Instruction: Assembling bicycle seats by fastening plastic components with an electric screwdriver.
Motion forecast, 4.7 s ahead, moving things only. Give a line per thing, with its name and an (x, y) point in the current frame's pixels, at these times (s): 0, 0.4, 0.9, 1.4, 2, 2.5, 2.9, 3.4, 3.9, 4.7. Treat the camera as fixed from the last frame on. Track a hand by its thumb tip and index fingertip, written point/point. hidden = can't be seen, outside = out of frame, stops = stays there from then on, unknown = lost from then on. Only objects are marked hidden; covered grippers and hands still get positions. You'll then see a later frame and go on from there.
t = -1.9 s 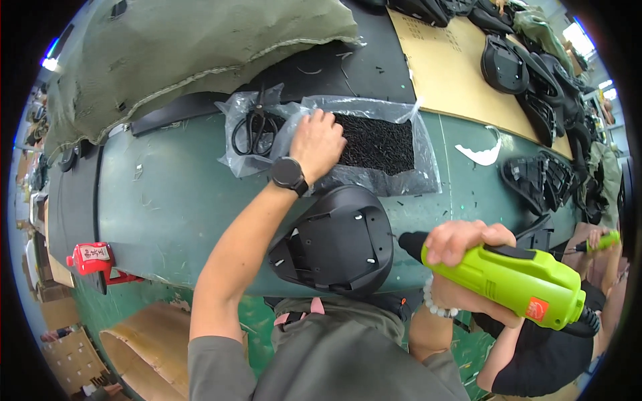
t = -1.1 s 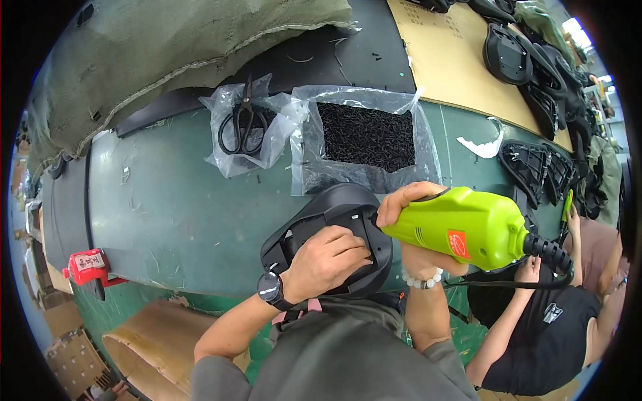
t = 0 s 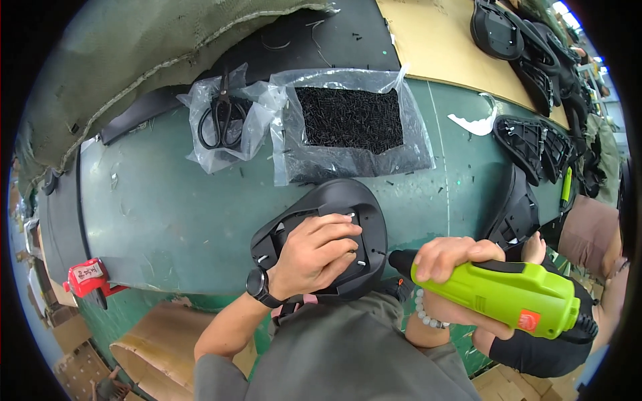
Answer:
lime green electric screwdriver: (494, 292) (467, 310) (488, 314) (488, 313) (526, 320) (521, 359) (362, 347) (314, 336) (345, 347) (326, 357)
black bicycle seat: (322, 241) (321, 241) (319, 238) (315, 241) (342, 252) (342, 252) (319, 243) (323, 241) (315, 245) (324, 245)
left hand: (351, 253)/(352, 246) (353, 253)/(354, 247) (353, 252)/(357, 244) (355, 255)/(358, 246) (393, 185)/(389, 184) (351, 169)/(338, 171) (298, 252)/(289, 247) (308, 252)/(294, 251) (312, 253)/(308, 248) (319, 293)/(312, 238)
right hand: (506, 338)/(479, 248) (448, 330)/(431, 268) (459, 327)/(475, 274) (506, 368)/(495, 277) (535, 369)/(554, 290) (511, 371)/(510, 342) outside/(321, 306) (297, 335)/(270, 275) outside/(292, 291) outside/(287, 315)

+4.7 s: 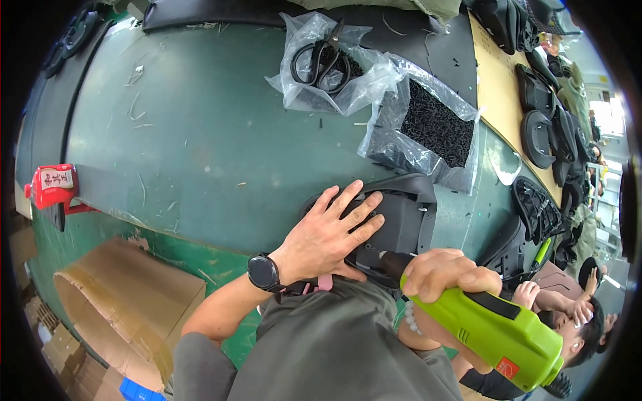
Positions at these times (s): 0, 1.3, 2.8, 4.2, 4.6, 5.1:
lime green electric screwdriver: (480, 321) (455, 333) (457, 206) (507, 303) (512, 340) (519, 309)
black bicycle seat: (377, 229) (375, 231) (77, 131) hidden hidden hidden
left hand: (357, 275)/(381, 218) (358, 274)/(380, 219) (95, 154)/(87, 154) (412, 122)/(416, 110) (437, 203)/(440, 200) (454, 249)/(461, 243)
right hand: (472, 374)/(467, 282) (433, 338)/(417, 285) (501, 214)/(437, 184) (509, 327)/(490, 279) (507, 339)/(523, 301) (516, 307)/(522, 281)

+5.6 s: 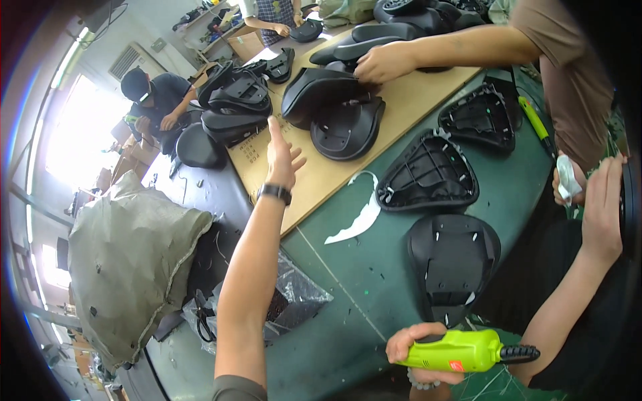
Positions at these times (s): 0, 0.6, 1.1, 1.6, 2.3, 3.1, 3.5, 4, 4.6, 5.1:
lime green electric screwdriver: (449, 351) (462, 367) outside (258, 368) (244, 358) outside (265, 390) outside outside outside
black bicycle seat: (319, 95) (267, 265) (289, 370) (289, 370) (270, 372) (252, 376) (234, 380) (245, 376) (224, 385) (218, 392)
left hand: (282, 119)/(286, 134) (241, 240)/(254, 215) (260, 323)/(255, 318) (247, 305)/(241, 303) (294, 378)/(281, 378) (297, 376)/(287, 361) (248, 304)/(243, 303) (294, 377)/(289, 374) (282, 382)/(266, 356) (252, 303)/(246, 300)
right hand: (462, 384)/(416, 331) (495, 382)/(427, 369) outside/(263, 400) outside/(239, 345) (246, 373)/(235, 345) outside/(236, 392) outside/(254, 362) outside/(239, 377) outside/(207, 393) outside/(202, 398)

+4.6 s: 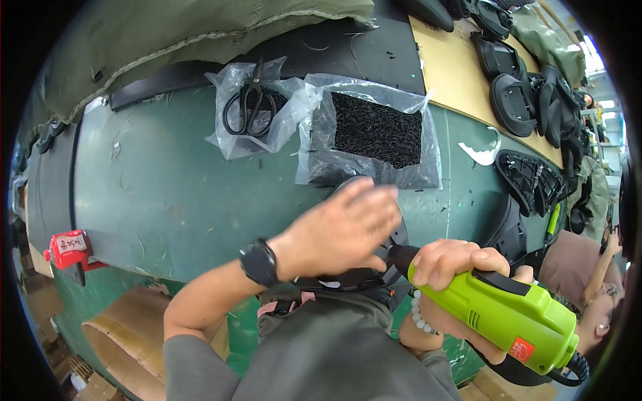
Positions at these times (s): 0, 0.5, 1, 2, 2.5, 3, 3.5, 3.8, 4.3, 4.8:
lime green electric screwdriver: (492, 309) (430, 322) (408, 316) (419, 349) (429, 367) (461, 361) (488, 357) (486, 321) (483, 285) (504, 289)
black bicycle seat: (346, 237) (307, 247) (313, 240) (310, 255) (323, 247) (336, 246) (328, 247) (155, 191) hidden hidden
left hand: (383, 253)/(389, 207) (358, 125)/(351, 117) (329, 257)/(313, 248) (349, 121)/(343, 117) (351, 250)/(345, 244) (363, 277)/(362, 268) (346, 239)/(327, 195) (136, 210)/(137, 204) (113, 142)/(116, 141) (499, 114)/(473, 86)
right hand: (485, 374)/(482, 259) (437, 384)/(382, 271) (407, 379)/(342, 271) outside/(385, 309) (390, 360)/(418, 325) outside/(453, 332) (504, 390)/(493, 332) (532, 332)/(483, 301) (520, 304)/(459, 258) (506, 309)/(493, 276)

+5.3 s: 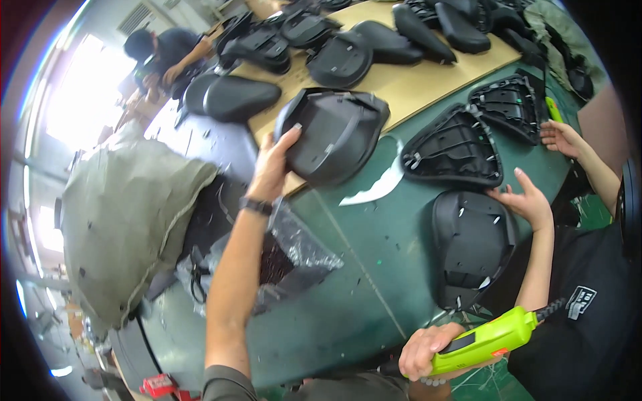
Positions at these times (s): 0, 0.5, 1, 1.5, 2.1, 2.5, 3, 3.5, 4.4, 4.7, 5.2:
lime green electric screwdriver: (473, 346) outside outside outside (278, 394) outside outside outside outside outside outside
black bicycle seat: (331, 133) (292, 353) (274, 356) (274, 356) (287, 351) (291, 352) (293, 351) (295, 350) (298, 349) (296, 350) (277, 354)
left hand: (301, 134)/(297, 133) (280, 335)/(268, 314) (247, 264)/(244, 264) (306, 352)/(299, 346) (321, 357)/(317, 351) (321, 357)/(318, 350) (317, 357)/(318, 353) (316, 357)/(315, 353) (317, 355)/(319, 351) (316, 352)/(316, 348) (297, 365)/(285, 349)
right hand: (499, 348)/(435, 344) outside outside/(283, 390) outside/(282, 374) (274, 400)/(270, 360) outside/(267, 387) outside/(286, 393) outside/(288, 387) outside/(279, 390) outside outside/(225, 389)

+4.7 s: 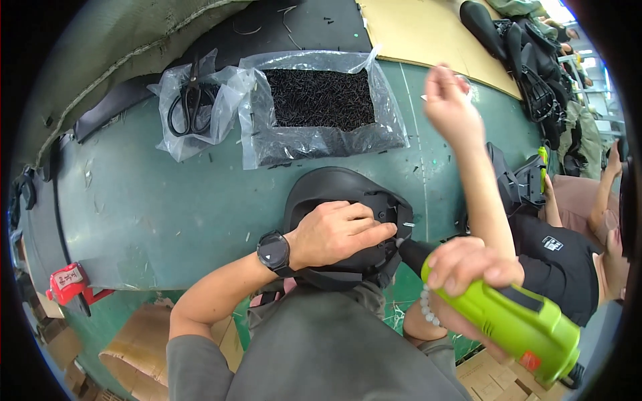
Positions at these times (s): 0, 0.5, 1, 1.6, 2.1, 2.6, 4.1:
lime green electric screwdriver: (498, 314) (469, 326) (400, 290) (342, 265) (352, 250) (383, 267) (352, 309)
black bicycle seat: (345, 229) (335, 230) (325, 232) (325, 232) (318, 234) (323, 231) (333, 230)
left hand: (371, 236)/(386, 228) (362, 249)/(377, 219) (295, 92)/(291, 90) (293, 89)/(286, 91) (302, 215)/(283, 209) (309, 227)/(290, 222) (313, 282)/(314, 214)
right hand: (484, 373)/(489, 279) (448, 338)/(459, 273) (423, 369)/(334, 218) (302, 272)/(291, 218) (310, 258)/(298, 214) (425, 359)/(320, 211) (311, 307)/(303, 263)

